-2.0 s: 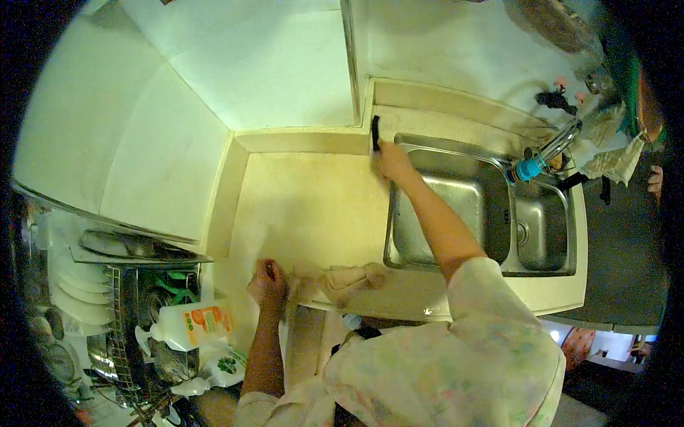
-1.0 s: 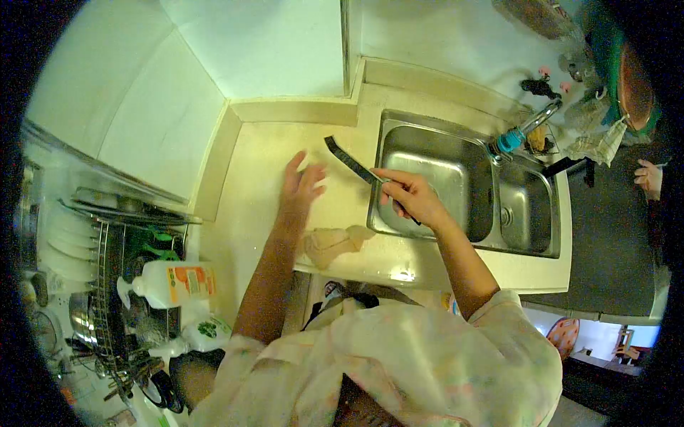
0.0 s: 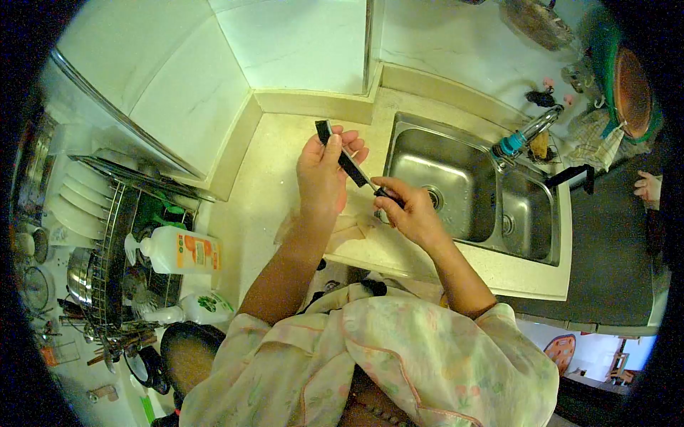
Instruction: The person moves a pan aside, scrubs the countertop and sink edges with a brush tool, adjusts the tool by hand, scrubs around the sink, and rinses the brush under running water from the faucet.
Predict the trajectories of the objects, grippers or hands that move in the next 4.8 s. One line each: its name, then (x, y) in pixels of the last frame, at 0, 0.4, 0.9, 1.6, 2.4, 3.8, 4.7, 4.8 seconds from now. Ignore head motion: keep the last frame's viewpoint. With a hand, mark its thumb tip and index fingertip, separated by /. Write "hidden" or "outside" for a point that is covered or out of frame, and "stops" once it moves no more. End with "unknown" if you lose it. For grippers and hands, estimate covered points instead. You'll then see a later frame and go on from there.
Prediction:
black narrow crevice brush: (364, 177) (367, 174) (368, 170) (370, 173) (376, 180) (385, 185) (380, 182) (378, 181)
left hand: (335, 134)/(339, 128) (331, 129)/(333, 121) (328, 133)/(332, 117) (334, 137)/(336, 120) (349, 147)/(355, 134) (369, 161)/(375, 152) (352, 143)/(360, 137) (350, 142)/(357, 134)
right hand: (379, 198)/(375, 180) (382, 196)/(375, 178) (391, 199)/(380, 183) (392, 203)/(394, 184) (391, 202)/(398, 186) (394, 203)/(400, 194) stops

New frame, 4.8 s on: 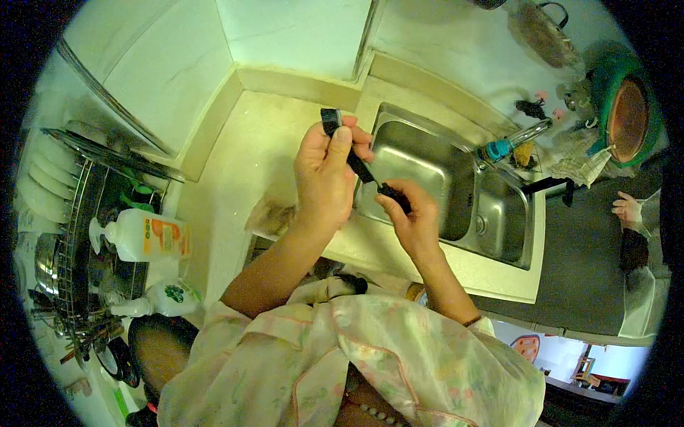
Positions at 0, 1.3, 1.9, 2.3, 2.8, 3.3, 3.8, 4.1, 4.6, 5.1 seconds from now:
black narrow crevice brush: (367, 174) (359, 169) (365, 175) (366, 175) (359, 172) (367, 172) (373, 162) (388, 158) (384, 154) (382, 162)
left hand: (343, 129)/(351, 122) (324, 121)/(333, 110) (349, 132)/(360, 125) (353, 128)/(367, 124) (341, 121)/(357, 121) (353, 125)/(367, 126) (355, 119)/(367, 117) (341, 112)/(336, 72) (360, 163)/(360, 155) (360, 169)/(366, 161)
right hand: (380, 197)/(387, 187) (394, 190)/(378, 187) (379, 202)/(375, 192) (379, 200)/(373, 193) (378, 200)/(369, 202) (380, 197)/(377, 192) (385, 181)/(390, 171) (409, 177)/(415, 163) (405, 171)/(407, 155) (397, 178)/(398, 183)

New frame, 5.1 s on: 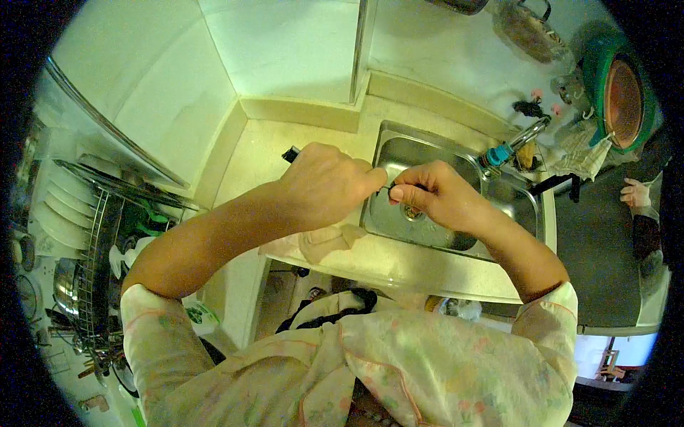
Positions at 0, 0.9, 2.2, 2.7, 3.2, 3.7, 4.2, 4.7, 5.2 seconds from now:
black narrow crevice brush: (378, 184) (374, 180) (365, 184) (375, 174) (376, 177) (373, 192) (380, 163) (379, 179) (377, 157)
left hand: (358, 192)/(363, 184) (365, 188)/(362, 185) (357, 191)/(354, 184) (353, 179)/(354, 169) (374, 183)/(365, 191) (366, 200)/(354, 193) (379, 173)/(362, 173) (365, 187)/(361, 180) (371, 169)/(362, 160)
right hand: (393, 198)/(396, 202) (405, 188)/(418, 183) (395, 185)/(411, 181) (402, 186)/(415, 180) (406, 183)/(420, 173) (390, 200)/(408, 214) (404, 172)/(427, 166) (393, 185)/(418, 206) (394, 169)/(412, 166)

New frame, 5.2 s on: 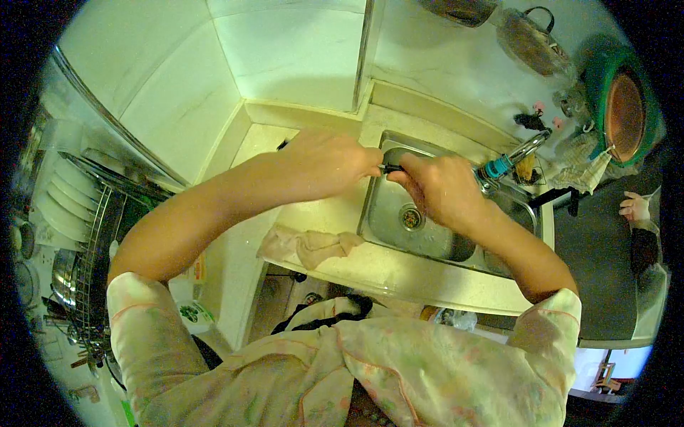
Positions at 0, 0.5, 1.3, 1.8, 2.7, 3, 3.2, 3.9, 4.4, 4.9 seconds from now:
black narrow crevice brush: (375, 167) (398, 157) (392, 119) (402, 122) (457, 154) (401, 127) (389, 121) (387, 121) (383, 110) (383, 112)
left hand: (368, 179)/(360, 169) (293, 162)/(293, 154) (288, 200)/(286, 200) stops
right hand: (390, 179)/(409, 176) (418, 177)/(405, 169) (396, 128)/(391, 119) (406, 126)/(411, 128) (459, 159)/(458, 165) (403, 132)/(400, 127) (391, 126)/(388, 118) stops

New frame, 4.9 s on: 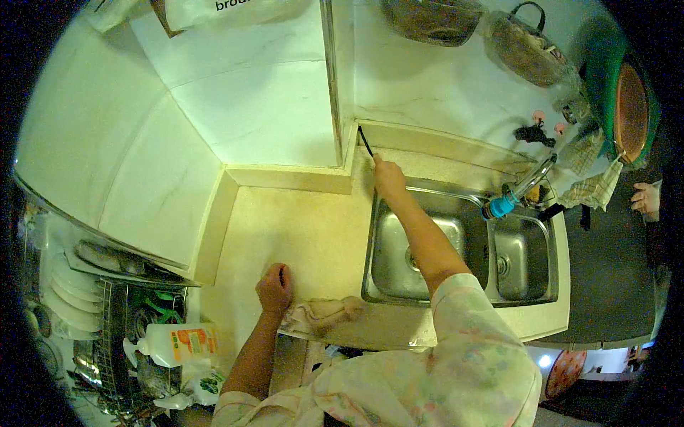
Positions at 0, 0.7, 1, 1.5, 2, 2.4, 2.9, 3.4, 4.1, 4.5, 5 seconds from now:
black narrow crevice brush: (373, 155) (373, 164) (374, 160) (370, 166) (370, 170) (379, 183) (394, 179) (382, 189) (383, 221) (385, 214) (379, 236)
right hand: (380, 169)/(377, 159) (378, 171)/(376, 167) (381, 165)/(378, 163) (372, 164)/(370, 169) (370, 173)/(372, 178) (383, 189)/(386, 191) (393, 184)/(393, 184) (394, 196)/(396, 195) (388, 231)/(386, 223) (387, 214)/(384, 221) (383, 244)/(380, 241)

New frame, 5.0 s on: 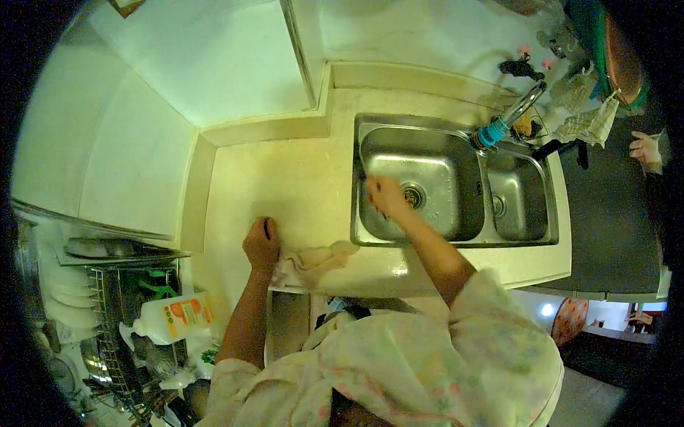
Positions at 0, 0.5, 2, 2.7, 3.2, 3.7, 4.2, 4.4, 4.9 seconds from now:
black narrow crevice brush: (363, 177) (367, 207) (540, 265) (557, 234) (556, 219) (554, 205) (553, 208) (547, 189) (545, 181)
left hand: (270, 220)/(268, 221) (271, 220)/(269, 222) (290, 235)/(290, 237) (332, 241)/(324, 244) (306, 247)/(300, 246) (307, 250)/(304, 250) (315, 243)/(308, 241) (326, 240)/(317, 240) (332, 240)/(324, 243)
right hand: (368, 184)/(365, 182) (375, 217)/(373, 217) (536, 280)/(541, 268) (552, 248)/(555, 235) (552, 234)/(555, 222) (552, 217)/(554, 208) (551, 215)/(552, 208) (546, 197)/(546, 191) (538, 192)/(536, 189)

